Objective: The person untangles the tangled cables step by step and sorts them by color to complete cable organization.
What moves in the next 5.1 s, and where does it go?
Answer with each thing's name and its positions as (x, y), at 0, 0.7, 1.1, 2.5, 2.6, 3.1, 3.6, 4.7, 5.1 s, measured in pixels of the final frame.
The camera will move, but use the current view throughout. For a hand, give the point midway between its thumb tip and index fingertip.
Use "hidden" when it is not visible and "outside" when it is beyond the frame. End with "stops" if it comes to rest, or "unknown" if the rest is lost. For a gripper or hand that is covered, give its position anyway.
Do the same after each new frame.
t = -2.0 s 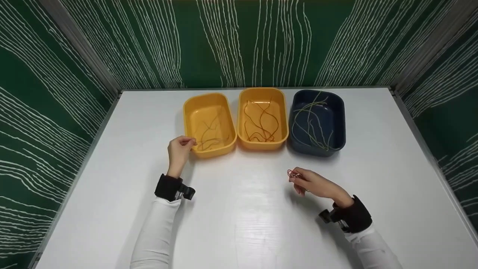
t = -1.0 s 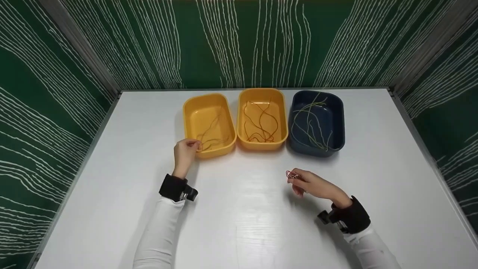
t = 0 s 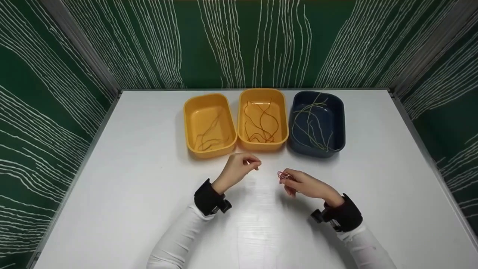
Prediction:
red cable: (282, 176) (278, 178) (277, 180) (263, 169) (261, 168) (253, 154) (257, 138) stops
left hand: (270, 161) (284, 175) (284, 177) (264, 166) (262, 164) (255, 150) (258, 134) (263, 126) (263, 128)

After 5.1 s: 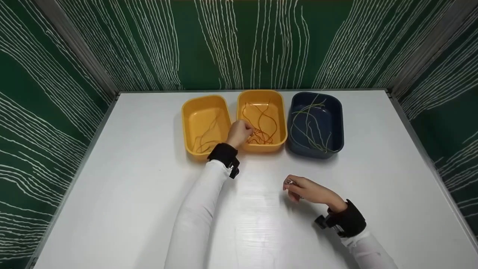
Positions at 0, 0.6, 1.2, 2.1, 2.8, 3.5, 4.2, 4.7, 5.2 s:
thin white cable: (288, 182) (288, 181) (287, 180) (283, 180) (282, 182) (276, 177) (235, 151) (221, 139) (215, 135)
left hand: (262, 129) (258, 132) (266, 154) (286, 177) (287, 180) (275, 172) (237, 149) (221, 139) (216, 136)
right hand: (295, 188) (294, 186) (293, 186) (289, 185) (288, 187) (291, 187) (300, 180) stops

